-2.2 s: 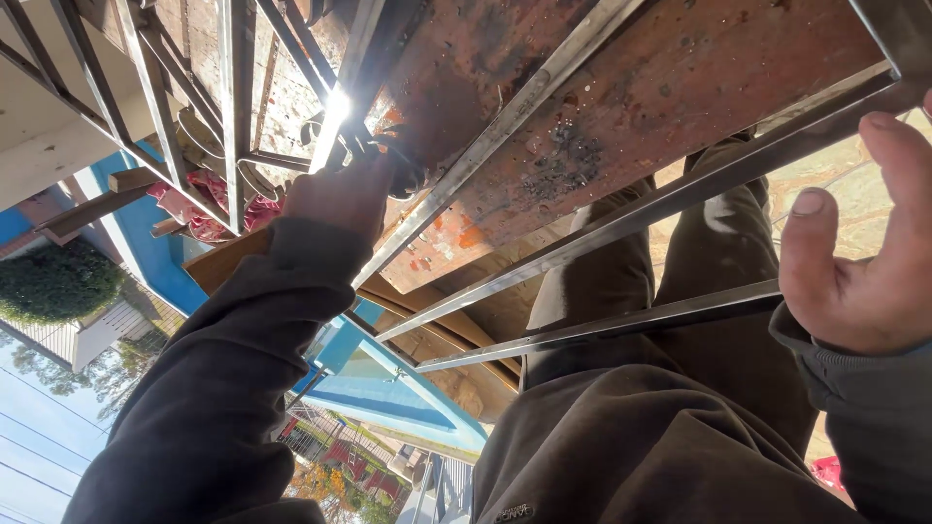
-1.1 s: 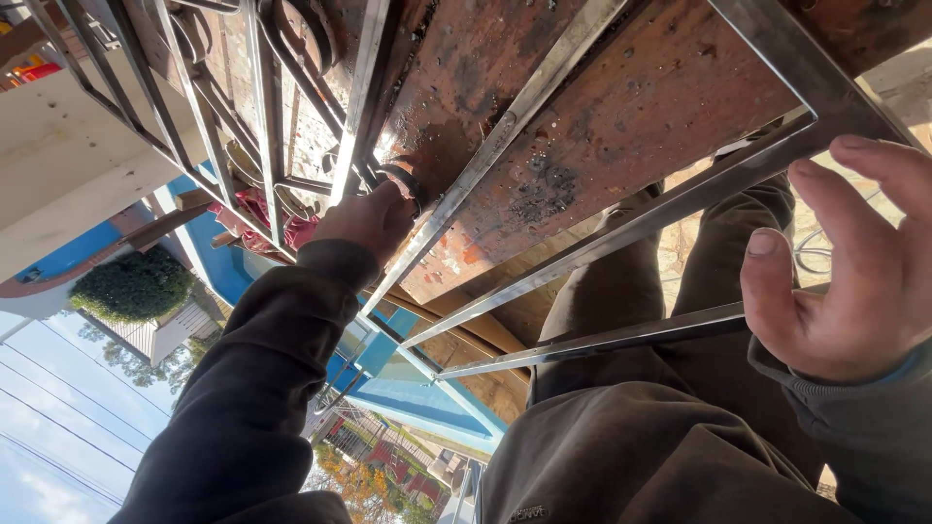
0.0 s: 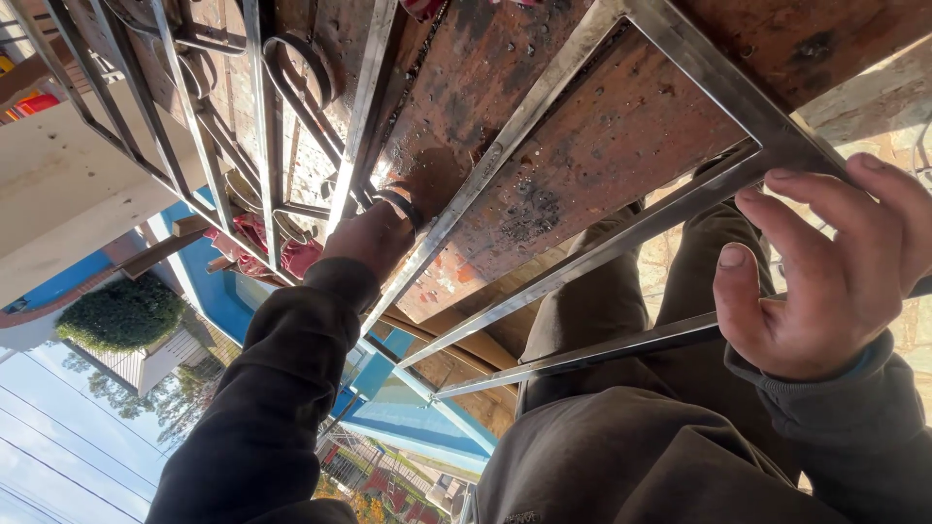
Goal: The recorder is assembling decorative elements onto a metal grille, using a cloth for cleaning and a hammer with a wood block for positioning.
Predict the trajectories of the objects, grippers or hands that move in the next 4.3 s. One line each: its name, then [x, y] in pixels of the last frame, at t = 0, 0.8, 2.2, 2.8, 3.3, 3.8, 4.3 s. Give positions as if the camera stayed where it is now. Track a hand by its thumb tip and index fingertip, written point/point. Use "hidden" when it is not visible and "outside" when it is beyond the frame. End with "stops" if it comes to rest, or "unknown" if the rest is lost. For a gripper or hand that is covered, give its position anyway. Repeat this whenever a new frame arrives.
S-shaped metal scroll: [328, 146] [323, 151] [306, 168] stops
light wood block: hidden hidden [401, 345] [298, 258] [346, 289] stops
small dark sandpaper piece: hidden hidden [402, 349] [343, 260] [356, 241] [326, 227] [336, 225]
left hand: [410, 233]/[394, 225] [370, 237]/[374, 214] [393, 361]/[399, 333] [291, 252]/[270, 245] [358, 317]/[327, 312] [376, 335]/[347, 319] [357, 322]/[341, 318]
right hand: [738, 250]/[753, 203] [748, 260]/[756, 212] [409, 360]/[401, 344] [351, 264]/[335, 259] [360, 265]/[359, 252] [340, 260]/[334, 240] [344, 244]/[343, 240]

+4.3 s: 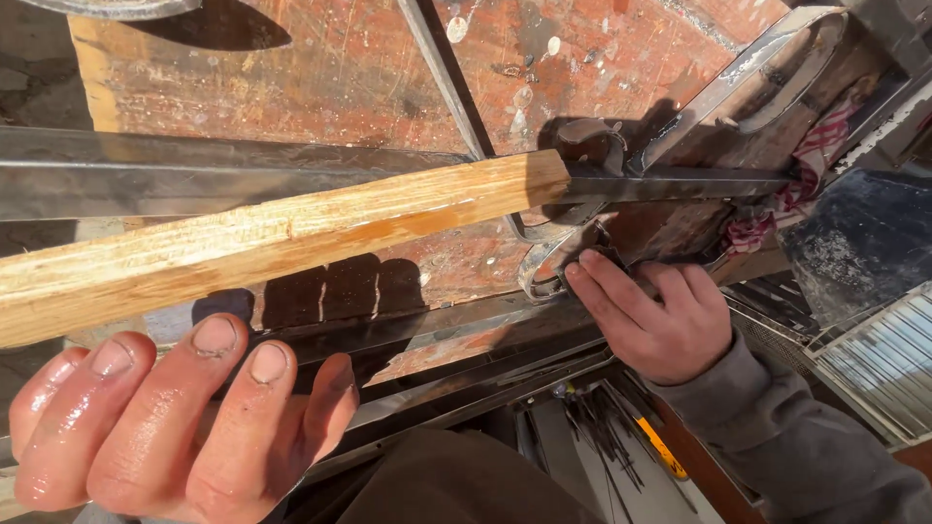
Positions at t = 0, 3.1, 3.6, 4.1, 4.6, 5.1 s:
small dark sandpaper piece: [600, 259] hidden hidden [691, 264] [683, 304] [653, 284]
right hand: [595, 298]/[573, 270] [613, 261]/[570, 236] [609, 258]/[563, 241] [672, 263]/[672, 241] [687, 319]/[724, 307] [696, 339]/[724, 335]

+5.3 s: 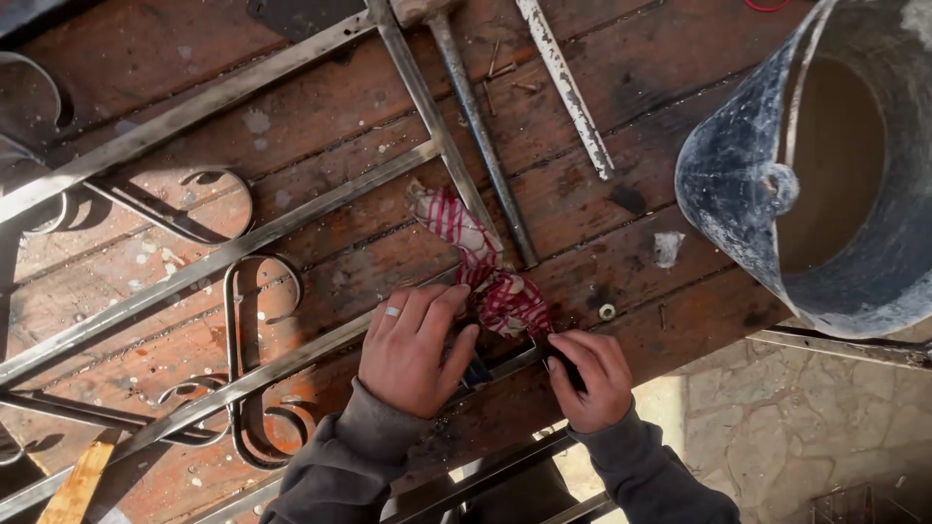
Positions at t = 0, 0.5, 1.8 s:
S-shaped metal scroll: [233, 357] [233, 357] [250, 383]
left hand: [472, 332]/[463, 290] [574, 80]/[572, 63] [285, 474]/[271, 463]
right hand: [554, 360]/[556, 337] [579, 365]/[597, 331] [605, 409]/[611, 404]

